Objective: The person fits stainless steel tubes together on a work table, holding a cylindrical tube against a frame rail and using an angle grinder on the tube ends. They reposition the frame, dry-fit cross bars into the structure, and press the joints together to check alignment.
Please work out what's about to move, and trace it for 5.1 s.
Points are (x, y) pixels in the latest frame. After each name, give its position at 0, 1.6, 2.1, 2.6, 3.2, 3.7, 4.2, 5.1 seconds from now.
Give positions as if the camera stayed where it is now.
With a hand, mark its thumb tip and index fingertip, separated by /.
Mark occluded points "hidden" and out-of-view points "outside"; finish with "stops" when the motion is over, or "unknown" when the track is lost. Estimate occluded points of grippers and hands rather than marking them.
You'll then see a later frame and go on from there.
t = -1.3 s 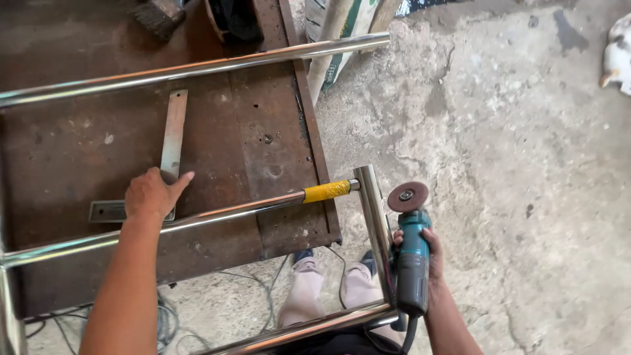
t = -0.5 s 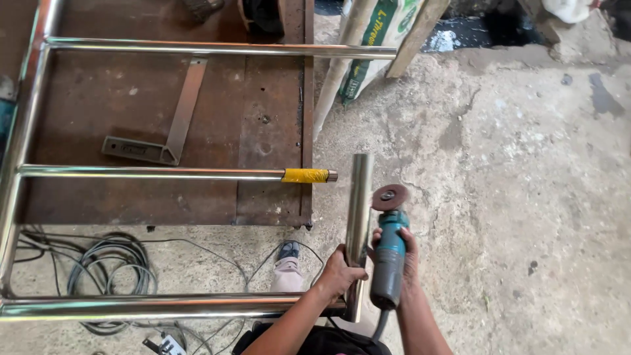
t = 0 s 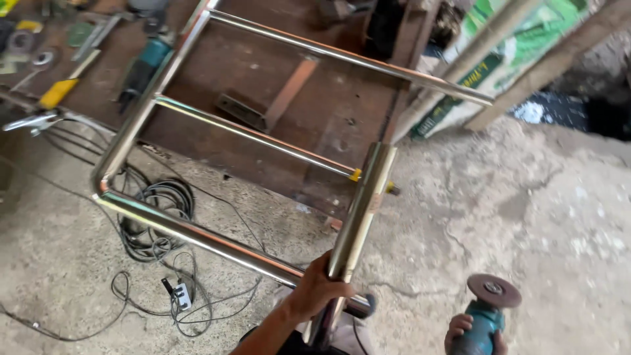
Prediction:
teal angle grinder with reddish disc: (483, 323) (87, 88) (114, 70) (77, 62) stops
short stainless steel tube: (355, 237) (59, 153) (119, 143) (189, 130) outside (461, 348) (424, 114) hidden
stainless tube frame with yellow tape: (266, 140) (266, 140) (266, 140) (266, 140) (256, 138) (273, 91) outside outside
left hand: (349, 295)/(351, 271) (62, 193)/(62, 177) unknown
right hand: (500, 331)/(472, 314) (56, 74)/(75, 81) (90, 67)/(126, 58) (141, 132)/(162, 119) (390, 346)/(405, 351) (447, 341)/(441, 349) (444, 79)/(463, 5) unknown

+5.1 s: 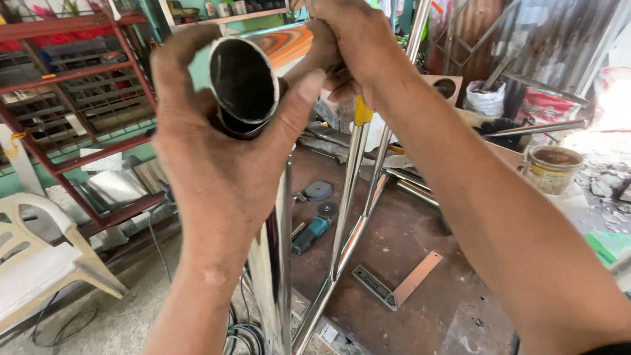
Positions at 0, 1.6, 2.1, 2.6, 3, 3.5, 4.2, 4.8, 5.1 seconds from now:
short stainless steel tube: (286, 57) (263, 61) (192, 67) (139, 72) (137, 75) (186, 62) (218, 65) (254, 65) (271, 47)
stainless tube frame with yellow tape: (350, 187) hidden (322, 165) (345, 179) (353, 190) (344, 191) (349, 198) (350, 207) (350, 216)
right hand: (319, 3)/(314, 40) (392, 2)/outside (307, 100)/(303, 101) (304, 118)/(307, 110) (301, 134)/(309, 127) (299, 135)/(304, 130) (309, 143)/(318, 141) (311, 158)/(324, 150) (305, 149)/(318, 140)

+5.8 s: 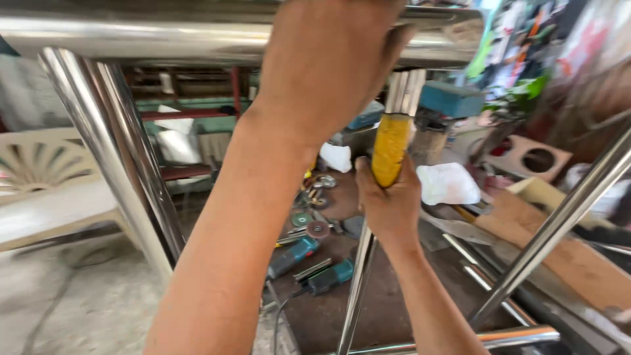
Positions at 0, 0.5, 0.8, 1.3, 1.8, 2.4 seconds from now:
short stainless steel tube: (246, 35) (243, 46) (261, 53) (324, 47) (428, 53) (474, 63)
stainless tube frame with yellow tape: (368, 242) (360, 227) (354, 228) (374, 252) (394, 253) (413, 247)
left hand: (406, 35)/outside (392, 15)/(373, 37) (377, 31)/(366, 27) (376, 67)/(393, 8) (425, 100)/(449, 12) (482, 106)/(473, 21)
right hand: (362, 167)/(374, 166) (373, 172)/(378, 165) (369, 173)/(372, 169) (357, 169)/(368, 172) (357, 201)/(380, 185) (380, 223)/(400, 193)

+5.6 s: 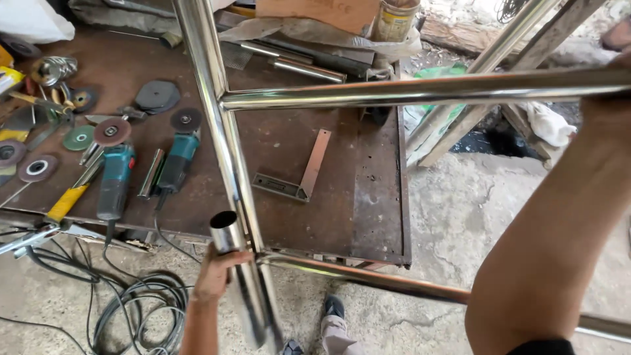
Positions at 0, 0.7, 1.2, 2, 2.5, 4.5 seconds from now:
short stainless steel tube: (240, 278) (210, 280) (183, 261) (455, 203) (473, 194) (419, 140)
stainless tube frame with yellow tape: hidden (364, 199) (344, 206) (334, 196) (347, 213) (338, 206)
left hand: (248, 260)/(242, 243) (223, 299)/(220, 283) (213, 235)/(203, 238) (380, 202)/(368, 194) (352, 204)/(340, 200) (218, 319)/(231, 338)

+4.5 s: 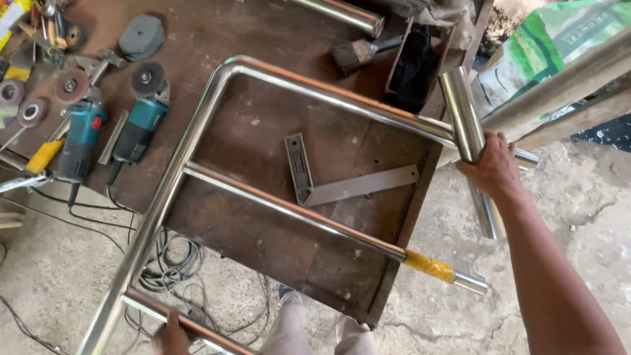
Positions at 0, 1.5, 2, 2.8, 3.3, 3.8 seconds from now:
short stainless steel tube: (473, 153) (488, 170) (488, 166) (521, 175) (536, 272) (528, 249)
stainless tube frame with yellow tape: (320, 221) (335, 223) (334, 221) (338, 221) (358, 224) (350, 222)
rusty metal channel holding black cloth: (416, 67) (303, 87) (240, 163) (252, 172) stops
left hand: (169, 303)/(183, 322) (309, 104)/(294, 59) (238, 192)/(238, 152) (249, 207)/(272, 151) (389, 249)/(381, 210) (386, 246)/(379, 218)
right hand: (460, 171)/(478, 138) (469, 183)/(488, 167) (469, 180)/(489, 165) (500, 187)/(516, 164) (525, 266)/(524, 260) (525, 250)/(527, 233)

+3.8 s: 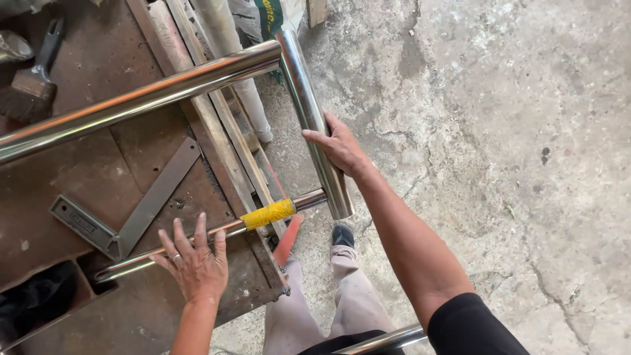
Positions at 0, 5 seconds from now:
stainless tube frame with yellow tape: (168, 252) (186, 227)
left hand: (223, 234)/(201, 216) (495, 283)/(446, 286)
right hand: (305, 134)/(310, 111) (310, 118)/(310, 116)

